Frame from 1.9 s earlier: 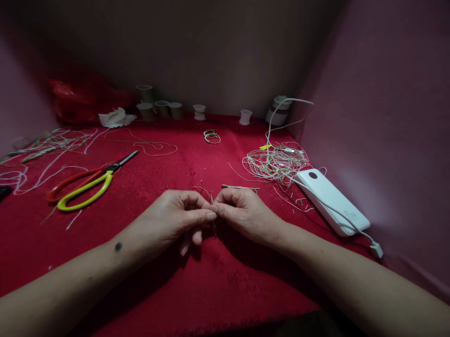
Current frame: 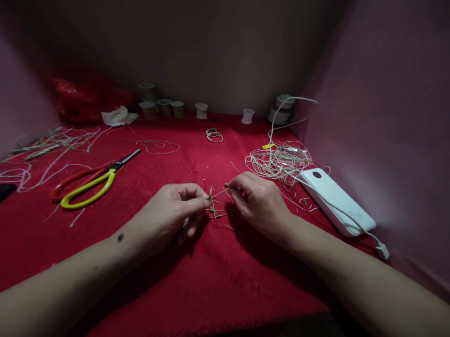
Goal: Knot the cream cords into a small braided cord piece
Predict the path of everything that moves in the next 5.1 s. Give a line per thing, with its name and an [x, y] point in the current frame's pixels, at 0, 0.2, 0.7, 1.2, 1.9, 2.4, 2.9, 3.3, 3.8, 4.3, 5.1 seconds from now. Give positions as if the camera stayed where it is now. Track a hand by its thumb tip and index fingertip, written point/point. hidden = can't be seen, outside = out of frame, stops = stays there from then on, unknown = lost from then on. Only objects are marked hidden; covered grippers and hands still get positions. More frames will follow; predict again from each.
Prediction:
small knotted cream and green cord piece: [212, 200] [211, 199] [209, 198] [210, 200] [211, 201] [211, 205] [211, 205] [213, 205] [212, 204] [214, 206] [216, 218]
left hand: [214, 201]/[207, 212] [214, 199]/[207, 208] [211, 198]/[206, 207] [214, 199]/[209, 209] [215, 202]/[209, 210] [211, 211]/[210, 216] [211, 210]/[210, 217] [214, 209]/[210, 216] [214, 208]/[211, 216] [213, 214]/[212, 222] [218, 226]/[220, 234]
right hand: [232, 189]/[230, 196] [233, 191]/[231, 197] [232, 198]/[234, 197] [235, 190]/[240, 194] [231, 194]/[240, 201] [225, 199]/[241, 206] [219, 201]/[232, 207] [215, 205]/[224, 208] [213, 210]/[218, 206] [207, 211]/[217, 198] [211, 206]/[215, 210]

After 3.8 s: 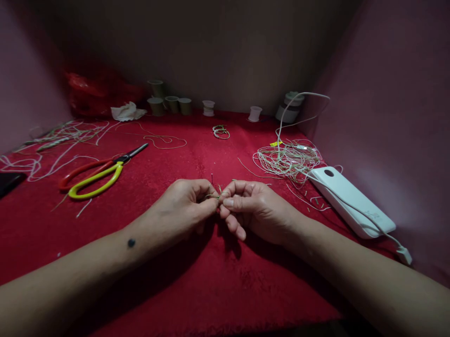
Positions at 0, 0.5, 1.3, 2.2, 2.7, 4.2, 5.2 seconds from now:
small knotted cream and green cord piece: [220, 198] [222, 200] [225, 212] [226, 211] [225, 207] [223, 197] [214, 184]
left hand: [222, 202]/[219, 210] [221, 209]/[220, 217] [227, 221]/[228, 229] [230, 220]/[220, 228] [229, 213]/[219, 221] [226, 201]/[222, 210] [212, 186]/[207, 189]
right hand: [222, 203]/[227, 199] [216, 204]/[225, 192] [219, 200]/[223, 204] [232, 192]/[233, 195] [236, 192]/[233, 190] [236, 187]/[234, 190] [228, 199]/[220, 201]

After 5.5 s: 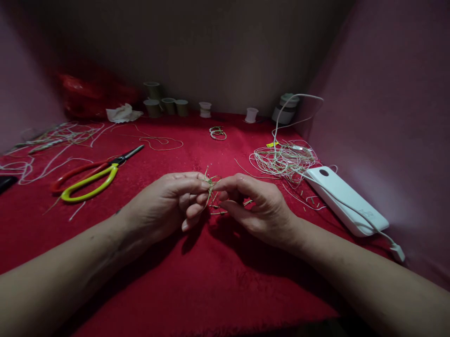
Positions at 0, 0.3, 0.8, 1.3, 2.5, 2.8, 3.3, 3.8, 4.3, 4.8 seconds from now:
left hand: [210, 189]/[208, 193] [212, 192]/[209, 198] [206, 186]/[203, 187] [210, 189]/[208, 191] [217, 187]/[213, 191] [221, 190]/[215, 201] [218, 191]/[213, 203] [221, 193]/[213, 206] [215, 195]/[211, 207] [215, 194]/[212, 205]
right hand: [225, 200]/[213, 196] [222, 204]/[212, 208] [223, 187]/[214, 182] [231, 178]/[226, 172] [221, 192]/[219, 200] [221, 198]/[219, 203] [225, 208]/[221, 194] [217, 203]/[220, 195] [225, 197]/[223, 188] [226, 195]/[220, 188]

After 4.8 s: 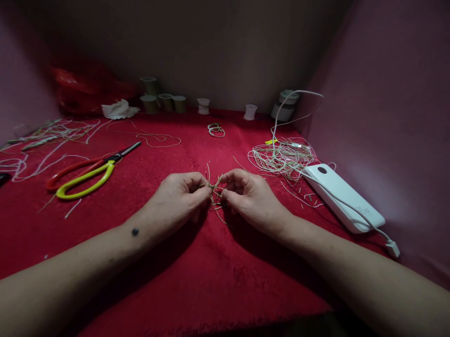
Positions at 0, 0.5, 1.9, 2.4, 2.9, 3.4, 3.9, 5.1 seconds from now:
right hand: [224, 193]/[218, 186] [225, 199]/[216, 189] [230, 204]/[222, 203] [226, 206]/[219, 207] [225, 200]/[223, 204] [230, 197]/[228, 203] stops

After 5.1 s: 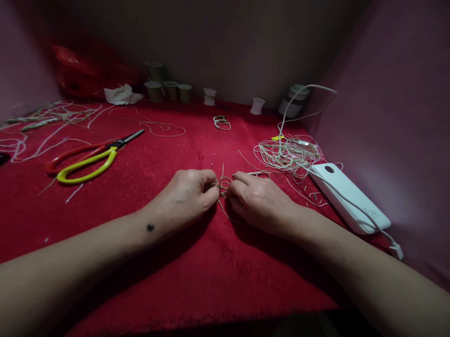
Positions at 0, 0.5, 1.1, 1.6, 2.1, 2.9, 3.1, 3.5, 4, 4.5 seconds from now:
left hand: [219, 189]/[215, 200] [217, 189]/[215, 201] [217, 190]/[214, 201] [221, 186]/[215, 196] [220, 189]/[216, 198] [220, 192]/[215, 198] [217, 194]/[216, 199] [217, 196]/[213, 201] [225, 196]/[217, 201] [221, 202]/[213, 207]
right hand: [233, 194]/[232, 196] [238, 189]/[237, 194] [241, 175]/[242, 183] [240, 173]/[246, 172] [243, 170]/[248, 169] [231, 169]/[235, 173] [211, 171]/[224, 182] [216, 161]/[229, 171] [228, 149]/[241, 163] [230, 162]/[226, 169]

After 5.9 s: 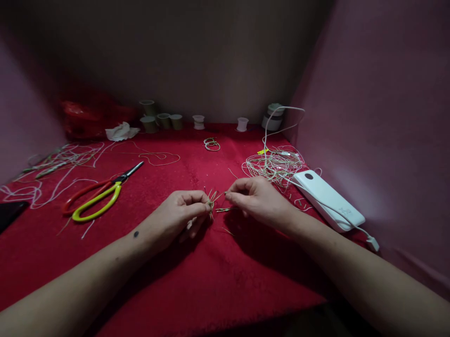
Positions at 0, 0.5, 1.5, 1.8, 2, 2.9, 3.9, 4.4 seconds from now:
left hand: [213, 206]/[210, 217] [216, 206]/[212, 216] [215, 209]/[211, 218] [216, 209]/[214, 218] [218, 209]/[215, 219] [217, 200]/[211, 211] [220, 215]/[219, 211] [218, 210]/[214, 219]
right hand: [226, 197]/[227, 205] [222, 199]/[215, 197] [218, 210]/[217, 209] [219, 207]/[217, 213] [219, 205]/[218, 210] [215, 210]/[219, 215] [215, 211]/[221, 214] [218, 211]/[221, 214]

